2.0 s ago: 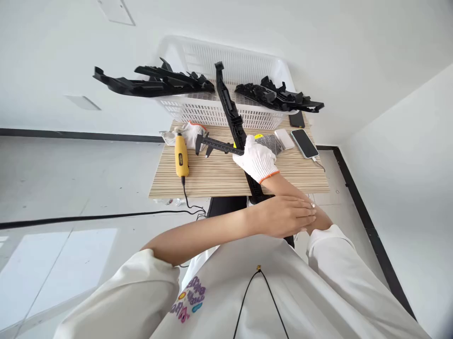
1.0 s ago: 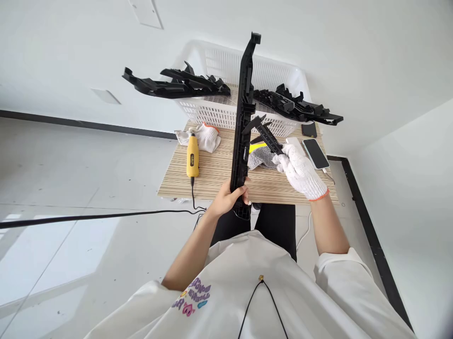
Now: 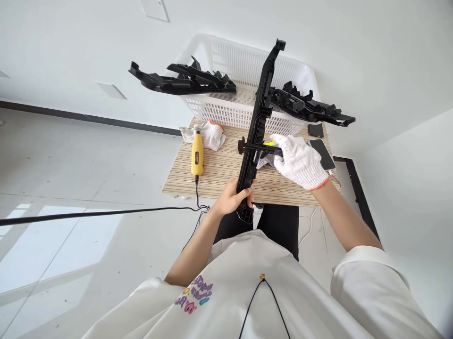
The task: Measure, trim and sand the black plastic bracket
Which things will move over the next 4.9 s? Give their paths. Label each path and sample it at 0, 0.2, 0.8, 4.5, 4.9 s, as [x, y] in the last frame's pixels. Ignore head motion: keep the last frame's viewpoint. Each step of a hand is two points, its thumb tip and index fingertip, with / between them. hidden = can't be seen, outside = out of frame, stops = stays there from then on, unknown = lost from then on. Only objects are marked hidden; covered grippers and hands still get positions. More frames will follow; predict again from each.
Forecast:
long black plastic bracket: [257, 130] [257, 134] [257, 136] [271, 140] [261, 131]
right hand: [281, 155]/[275, 137] [286, 156]/[279, 137] [279, 157]/[281, 138] [254, 168]/[256, 172] [259, 158]/[265, 153]

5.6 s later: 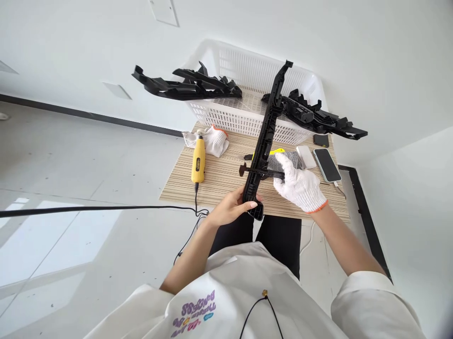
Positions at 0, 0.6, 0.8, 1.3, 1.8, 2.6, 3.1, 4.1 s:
long black plastic bracket: [265, 138] [266, 138] [266, 139] [265, 135] [258, 129] [272, 130] stops
left hand: [256, 204]/[258, 198] [258, 205]/[258, 198] [256, 204]/[257, 197] [251, 199]/[256, 188] [258, 200]/[256, 184] [258, 210]/[255, 188] [258, 215]/[254, 187] [258, 217]/[257, 194]
right hand: [281, 175]/[281, 153] [282, 180]/[284, 161] [277, 182]/[286, 162] [277, 185]/[279, 166] [277, 186]/[278, 168] [272, 184]/[283, 178] [278, 184]/[282, 179] [272, 184]/[284, 184]

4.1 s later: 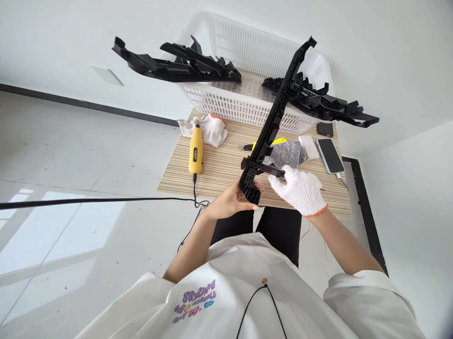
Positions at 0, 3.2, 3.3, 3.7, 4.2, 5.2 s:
long black plastic bracket: [273, 120] [276, 126] [276, 124] [271, 128] [267, 134] [266, 136]
black caliper: [267, 169] [251, 174] [251, 174] [243, 175] [290, 144] [282, 143]
right hand: [273, 175]/[285, 176] [248, 193]/[257, 200] [249, 192]/[256, 198] [249, 184]/[251, 188] [306, 153]/[305, 143] [287, 149]/[301, 133]

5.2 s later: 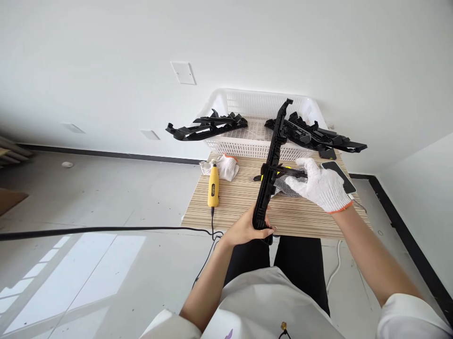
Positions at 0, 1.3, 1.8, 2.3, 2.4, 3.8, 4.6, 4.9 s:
long black plastic bracket: [271, 168] [264, 164] [265, 164] [257, 156] [258, 156] [251, 147] [247, 141] [248, 142]
black caliper: [287, 171] [332, 169] [301, 169] [313, 194] stops
yellow utility knife: [279, 169] [279, 169] [279, 169] [270, 173] [271, 172] [285, 179] [284, 209] [284, 208]
left hand: [274, 232]/[270, 209] [272, 228]/[267, 208] [272, 225]/[267, 206] [266, 209]/[261, 209] [268, 214]/[261, 208] [246, 202]/[252, 200] [243, 194]/[254, 188] [244, 194]/[255, 189]
right hand: [291, 177]/[302, 161] [335, 186]/[339, 185] [301, 177]/[298, 170] [277, 171]/[275, 169] [276, 170]/[275, 167] [287, 184]/[281, 173] [288, 215]/[283, 210] [290, 214]/[285, 211]

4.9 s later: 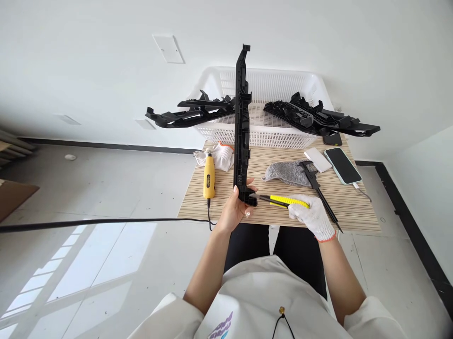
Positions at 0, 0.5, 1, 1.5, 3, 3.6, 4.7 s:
long black plastic bracket: [242, 127] [249, 128] [254, 130] [254, 130] [255, 129] [257, 132] [262, 161]
left hand: [239, 185]/[252, 180] [241, 185]/[254, 181] [243, 186]/[255, 181] [242, 185]/[256, 182] [242, 185]/[256, 183] [242, 185]/[257, 184] [257, 195]/[265, 207]
right hand: [289, 205]/[284, 201] [289, 205]/[288, 207] [289, 205]/[290, 209] [288, 207]/[286, 207] [291, 206]/[288, 205] [290, 209]/[286, 206] [296, 205]/[293, 207]

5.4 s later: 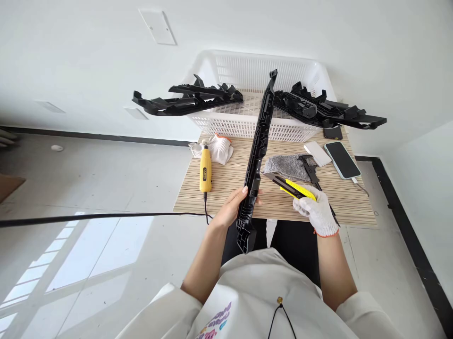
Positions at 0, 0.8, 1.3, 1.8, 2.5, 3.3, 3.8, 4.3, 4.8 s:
long black plastic bracket: [258, 155] [268, 147] [271, 152] [271, 151] [270, 151] [269, 152] [268, 156] [259, 176] [259, 172]
yellow utility knife: [292, 188] [283, 191] [285, 185] [291, 180] [288, 184] [289, 179] [286, 183] [282, 188] [283, 186]
left hand: [249, 187]/[260, 194] [259, 197]/[262, 192] [255, 192]/[261, 194] [254, 192]/[261, 192] [255, 192]/[261, 193] [255, 189]/[263, 187] [255, 189]/[263, 185] [256, 191]/[261, 189] [257, 185]/[261, 175]

